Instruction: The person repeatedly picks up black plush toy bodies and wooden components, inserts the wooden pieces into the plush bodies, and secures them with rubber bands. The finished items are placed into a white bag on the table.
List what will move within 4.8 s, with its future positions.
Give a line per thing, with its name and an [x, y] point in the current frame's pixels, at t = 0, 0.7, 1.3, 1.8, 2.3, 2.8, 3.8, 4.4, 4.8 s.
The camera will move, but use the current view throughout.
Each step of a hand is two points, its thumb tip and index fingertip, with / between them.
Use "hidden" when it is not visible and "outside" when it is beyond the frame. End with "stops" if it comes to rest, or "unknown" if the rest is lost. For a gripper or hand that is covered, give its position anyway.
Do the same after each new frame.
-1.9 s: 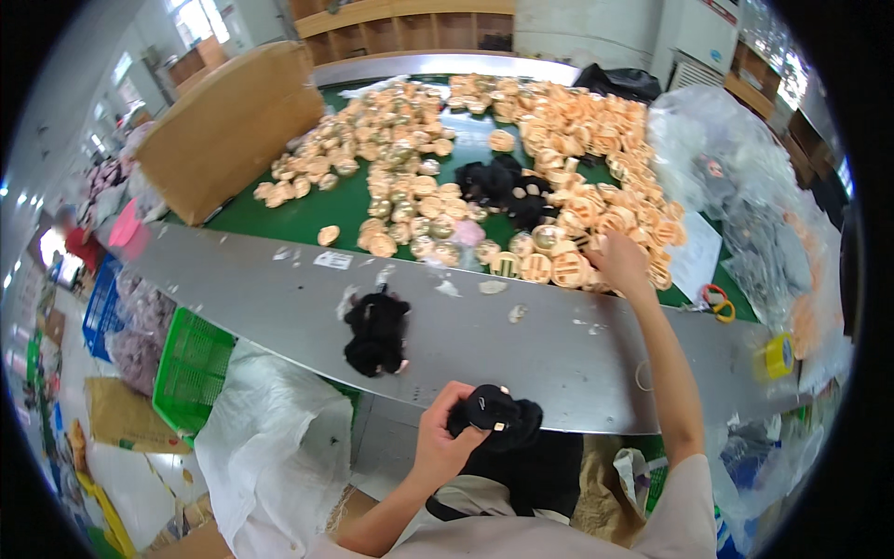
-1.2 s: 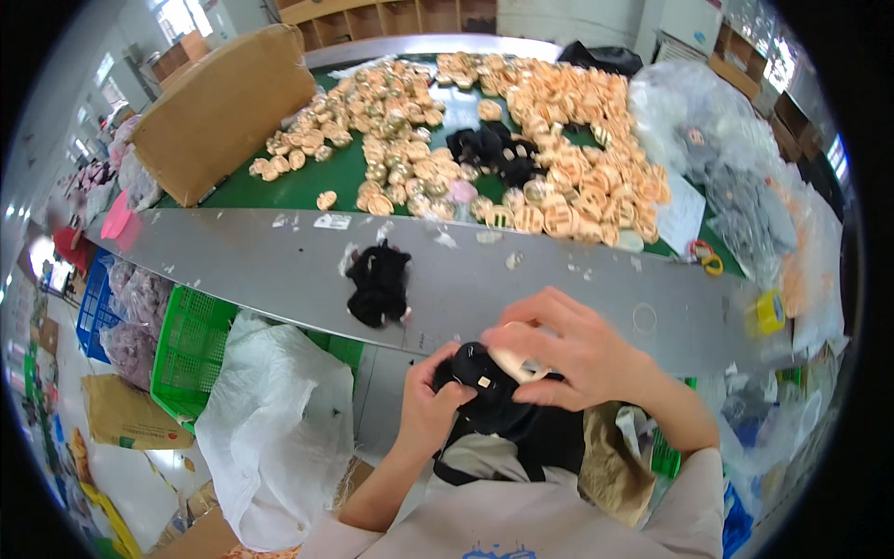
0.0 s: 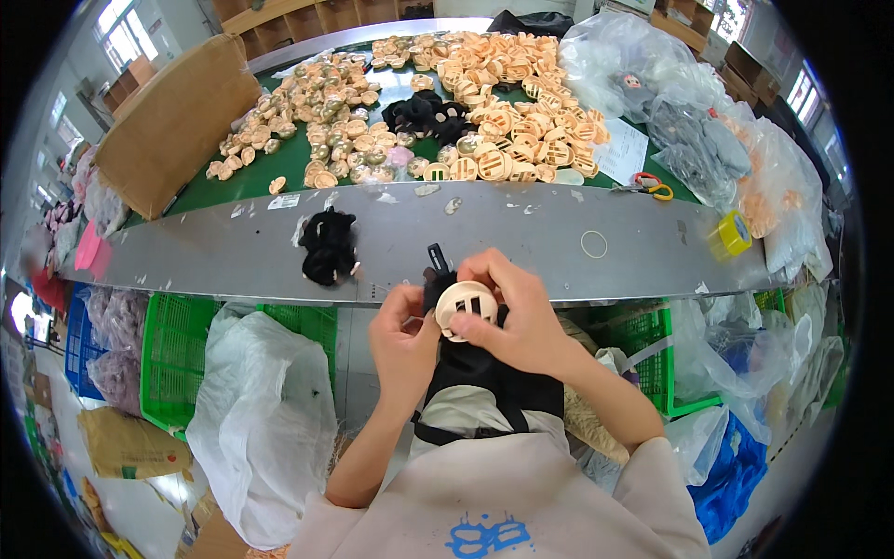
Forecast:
black horned plush toy: [444, 291] [447, 299] [469, 285] [466, 279] [377, 267] [358, 240] stops
black horned plush toy: [447, 122] [447, 122] [447, 122] [447, 122] [447, 122] [447, 122] [451, 124] [481, 175] [480, 244]
gold and beige domed face piece: hidden [545, 172] [545, 172] [545, 172] [545, 172] [544, 181] [602, 235] [575, 218] [559, 240]
left hand: [442, 308]/[434, 301] [448, 311]/[439, 322] [474, 287]/[465, 297] [465, 286]/[455, 300] [354, 254]/[344, 250] [366, 245]/[353, 222] [442, 140]/[452, 121] [470, 155]/[473, 131] [434, 231]/[427, 214]
right hand: [453, 309]/[474, 296] [451, 305]/[485, 317] [493, 266]/[480, 269] [471, 260]/[478, 247] [517, 220]/[522, 205] [545, 177]/[551, 174] [606, 230]/[596, 228] [556, 217]/[556, 207] [510, 236]/[517, 239]

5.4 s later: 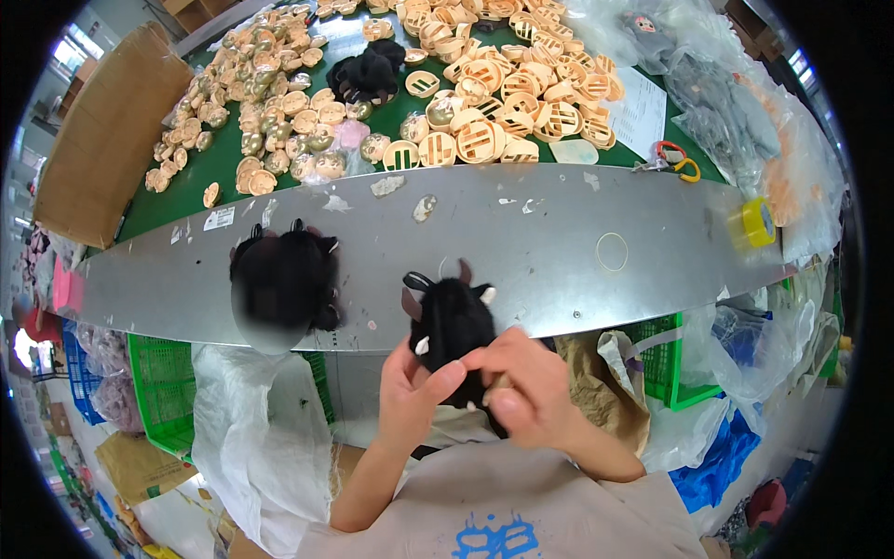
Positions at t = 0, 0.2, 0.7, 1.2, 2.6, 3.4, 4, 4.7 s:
black horned plush toy: [454, 333] [436, 355] [439, 372] [406, 383] [414, 412] [404, 363] [420, 337] [457, 362]
gold and beige domed face piece: [534, 351] [515, 375] [516, 365] [469, 388] [457, 456] [466, 350] [456, 332] [496, 333]
left hand: [458, 367]/[452, 325] [431, 345]/[438, 323] [432, 351]/[440, 332] [428, 378]/[427, 360] [426, 406]/[418, 373] [426, 366]/[416, 334] [420, 334]/[423, 330] [451, 376]/[464, 336]
right hand: [483, 392]/[473, 359] [518, 374]/[505, 344] [495, 371]/[502, 334] [454, 365]/[473, 336] [475, 442]/[455, 386] [464, 353]/[452, 324] [434, 364]/[444, 299] [476, 352]/[474, 311]

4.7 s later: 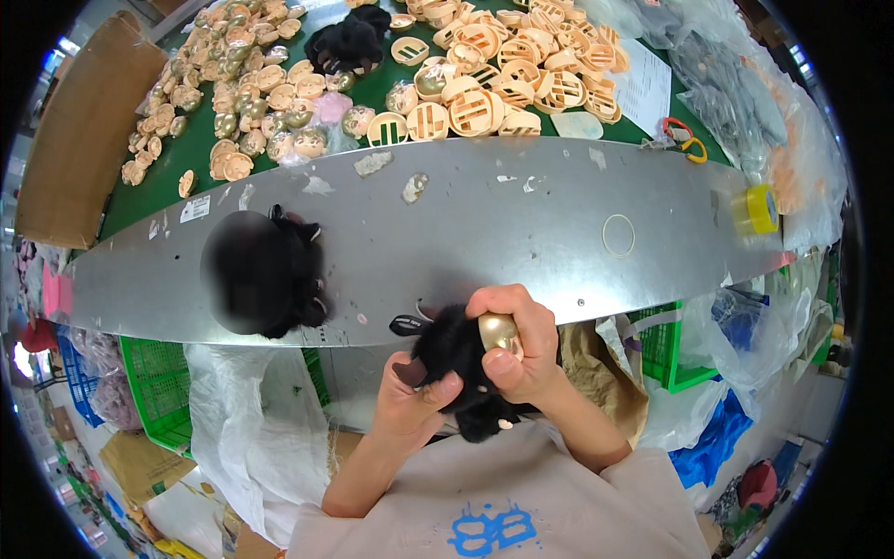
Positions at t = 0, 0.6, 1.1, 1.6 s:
black horned plush toy: [455, 365] [442, 356] [452, 359] [474, 354]
gold and beige domed face piece: [500, 337] [483, 362] [499, 357] [514, 364]
left hand: [449, 379]/[462, 333] [453, 373]/[448, 337] [446, 370]/[446, 338] [493, 377]/[463, 342]
right hand: [477, 356]/[473, 306] [481, 374]/[473, 325] [479, 369]/[496, 318] [499, 380]/[510, 322]

